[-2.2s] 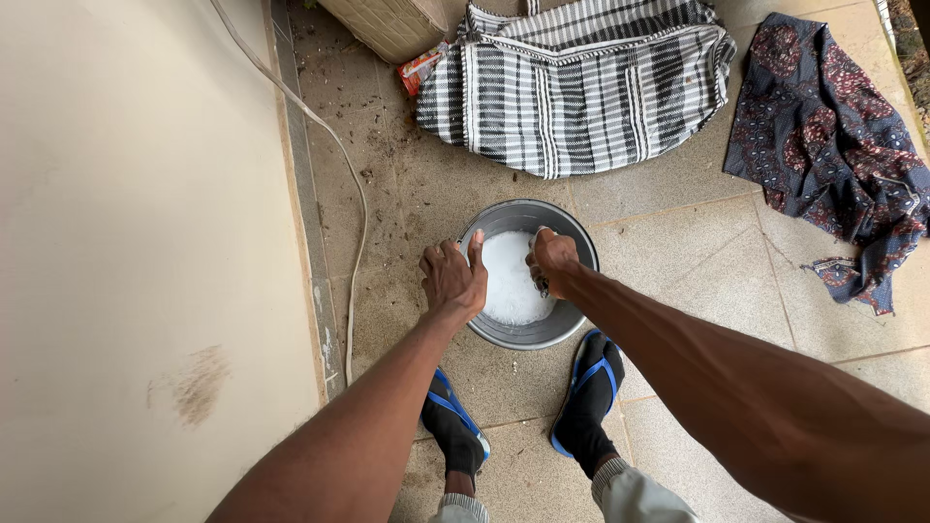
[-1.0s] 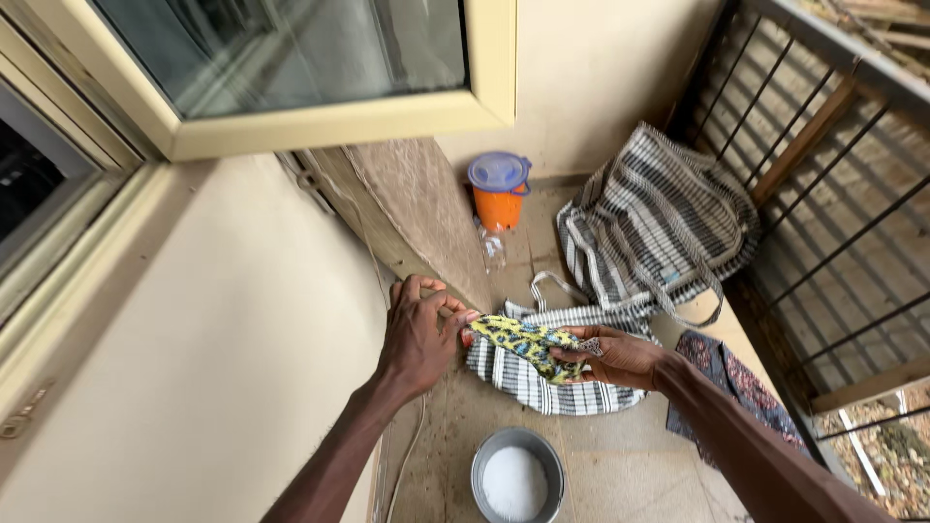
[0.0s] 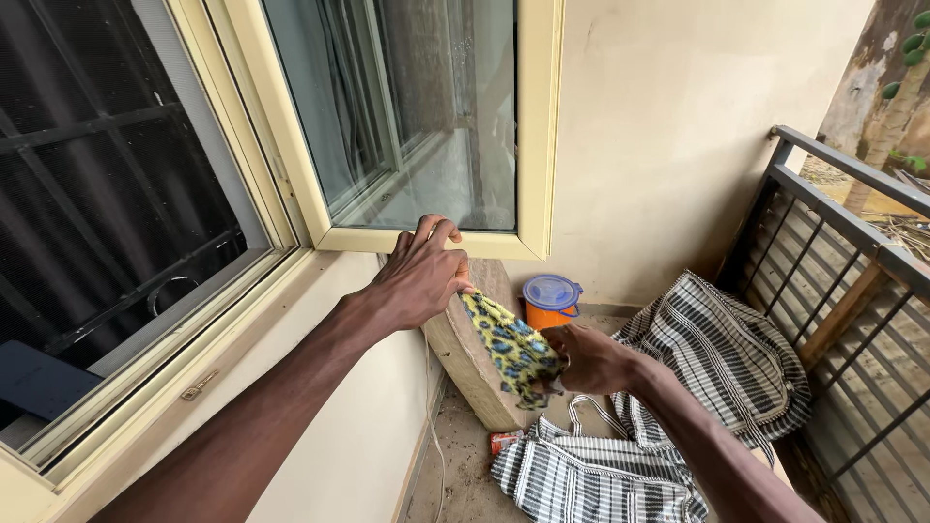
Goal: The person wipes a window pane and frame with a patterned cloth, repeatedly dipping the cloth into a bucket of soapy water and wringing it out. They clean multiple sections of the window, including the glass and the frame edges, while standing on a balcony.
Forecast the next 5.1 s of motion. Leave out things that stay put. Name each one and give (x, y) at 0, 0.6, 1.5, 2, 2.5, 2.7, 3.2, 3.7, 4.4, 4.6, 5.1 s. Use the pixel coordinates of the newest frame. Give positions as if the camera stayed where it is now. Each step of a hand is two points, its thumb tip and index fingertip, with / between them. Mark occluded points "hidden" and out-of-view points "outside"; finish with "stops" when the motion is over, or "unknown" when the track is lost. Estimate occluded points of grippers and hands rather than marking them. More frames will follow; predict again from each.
yellow and blue leopard-print cloth: (516, 350) (501, 334) (483, 324) (488, 320) (474, 298) (480, 296) (514, 283) (498, 284) (447, 258) (466, 266) (480, 275)
left hand: (471, 292)/(455, 284) (432, 290)/(418, 283) (378, 276)/(366, 283) (386, 340)/(381, 349) (417, 319)/(455, 355) (417, 311)/(429, 320) (445, 292)/(467, 327) (421, 276)/(432, 290) (408, 247)/(415, 242) (413, 244)/(412, 242) (462, 267)/(457, 259)
right hand: (532, 393)/(533, 356) (517, 343)/(514, 312) (578, 272)/(554, 292) (600, 286)/(515, 321) (486, 256)/(473, 277) (497, 236)/(481, 257) (508, 222)/(510, 237) (524, 215)/(525, 243) (490, 243)/(518, 248) (498, 229)/(517, 243) (503, 256)/(474, 274)

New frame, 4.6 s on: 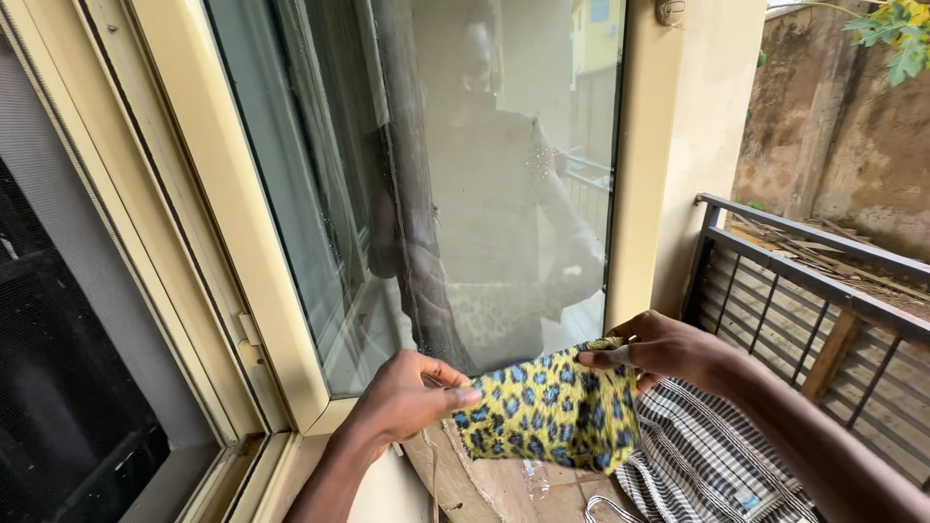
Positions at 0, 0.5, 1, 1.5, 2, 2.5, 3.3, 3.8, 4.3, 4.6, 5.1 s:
yellow and blue leopard-print cloth: (549, 411) (554, 411) (565, 343) (368, 362) (322, 191) (223, 13) outside outside outside outside outside
left hand: (475, 400)/(464, 392) (541, 411)/(530, 402) (414, 362)/(408, 365) (309, 334)/(301, 339) (256, 283)/(256, 288) (192, 187)/(195, 190) (179, 51)/(158, 47) outside outside outside outside
right hand: (579, 356)/(590, 361) (564, 375)/(531, 403) (532, 379)/(561, 332) (344, 430)/(342, 368) (301, 272)/(285, 191) (262, 97)/(180, 5) outside outside outside outside outside

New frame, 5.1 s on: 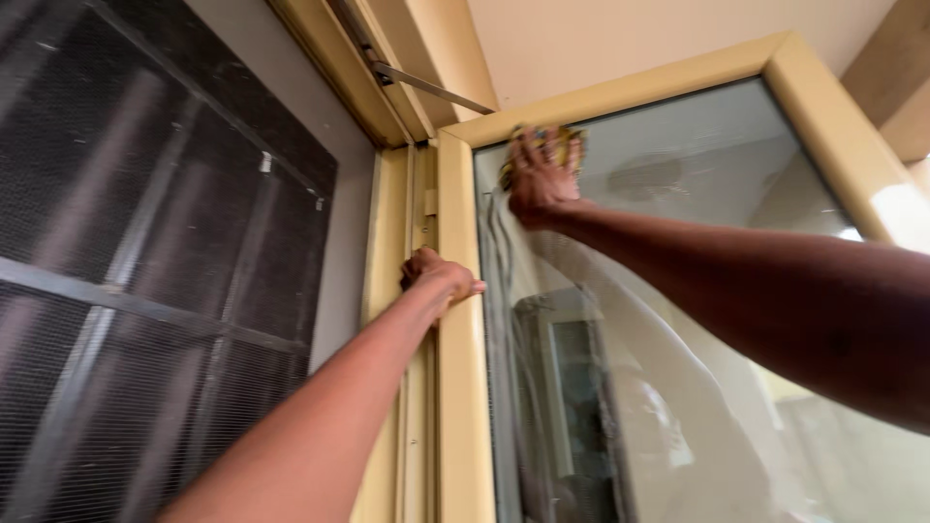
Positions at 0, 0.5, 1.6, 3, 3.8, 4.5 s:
yellow and blue leopard-print cloth: (543, 153) (606, 155) (663, 155) (881, 385) (872, 201) outside
cream-framed glass window sash: (690, 378) (690, 378) (690, 378) (690, 378) (690, 378) outside
left hand: (484, 286)/(426, 260) (463, 293)/(414, 281) (463, 274)/(420, 271) (809, 229)/(779, 232) outside outside
right hand: (519, 190)/(517, 139) (616, 184)/(581, 146) (612, 187)/(611, 152) (906, 453)/(878, 360) (919, 243)/(892, 224) outside

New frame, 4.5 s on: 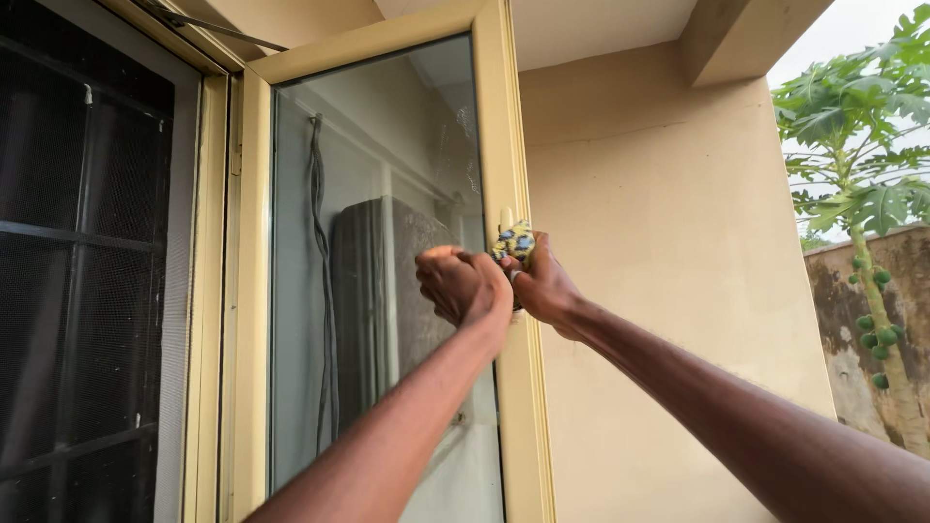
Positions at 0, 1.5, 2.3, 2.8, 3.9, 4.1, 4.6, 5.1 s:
yellow and blue leopard-print cloth: (513, 243) (511, 451) outside outside (514, 369) (489, 441) (481, 462) outside
cream-framed glass window sash: (381, 305) (371, 276) (362, 289) (364, 301) (372, 348) (362, 339) (345, 338) (336, 324)
left hand: (471, 263)/(456, 257) (450, 171)/(445, 229) (439, 215)/(443, 224) (443, 219)/(442, 223) (453, 299)/(431, 318) (462, 396)/(436, 420) (460, 417)/(416, 450) (440, 424)/(417, 486)
right hand: (503, 256)/(515, 249) (495, 467)/(510, 437) outside outside (501, 367)/(522, 351) (459, 482)/(501, 425) (471, 475)/(480, 457) outside/(477, 508)

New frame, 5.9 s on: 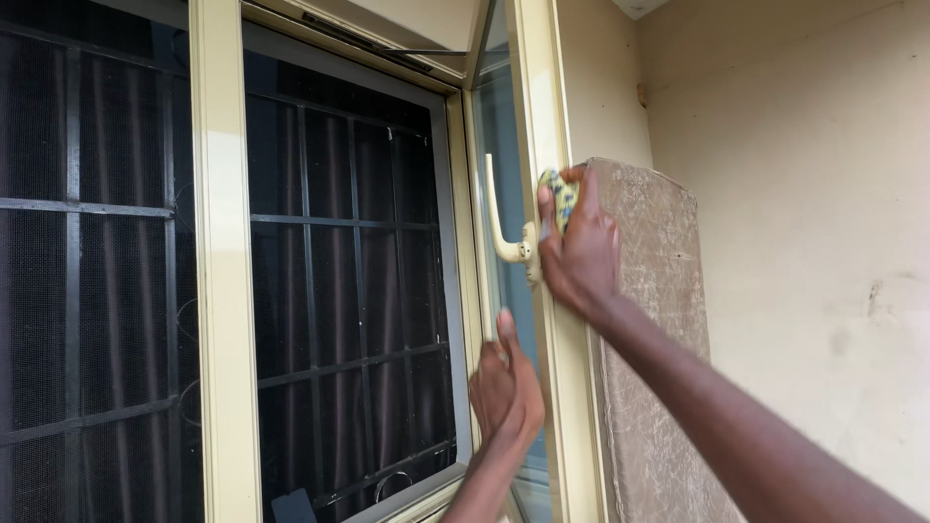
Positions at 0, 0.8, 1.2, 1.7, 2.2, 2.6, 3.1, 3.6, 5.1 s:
yellow and blue leopard-print cloth: (558, 198) (505, 233) (563, 324) (531, 283) (518, 234) (502, 337) (508, 299) (499, 199) (482, 203)
cream-framed glass window sash: (511, 276) (497, 270) (489, 275) (490, 272) (490, 269) (490, 270) (491, 273) (475, 275) (481, 272)
left hand: (506, 315)/(514, 358) (501, 134)/(504, 167) (500, 148)/(503, 181) (503, 154)/(507, 187) (499, 156)/(508, 188) (504, 153)/(511, 185) (505, 156)/(511, 186) (502, 164)/(515, 183) (424, 190)/(444, 228)
right hand: (547, 194)/(569, 189) (523, 238)/(517, 186) (518, 370)/(492, 353) (521, 298)/(512, 281) (503, 263)/(503, 231) (500, 344)/(493, 323) (496, 297)/(505, 281) (505, 229)/(523, 175) (486, 245)/(489, 177)

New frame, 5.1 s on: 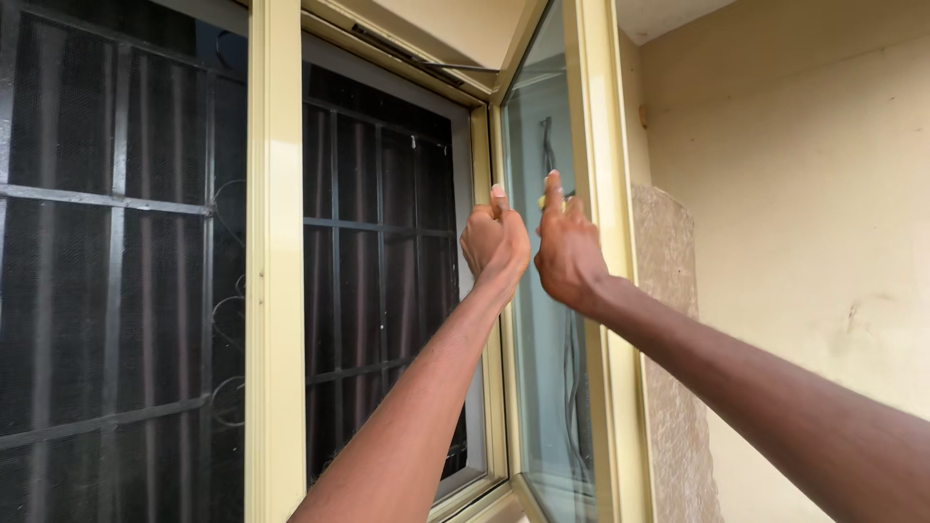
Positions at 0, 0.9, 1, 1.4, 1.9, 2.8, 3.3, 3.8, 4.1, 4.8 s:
yellow and blue leopard-print cloth: (551, 200) (592, 324) (597, 376) outside outside outside outside outside outside outside
cream-framed glass window sash: (552, 269) (573, 284) (573, 284) (573, 284) (573, 284) hidden hidden hidden hidden hidden
left hand: (498, 187)/(511, 226) (551, 340)/(537, 362) (555, 389)/(542, 413) outside outside outside outside outside outside outside
right hand: (553, 242)/(560, 175) (598, 353)/(588, 286) (607, 406)/(588, 335) outside outside outside outside outside outside outside

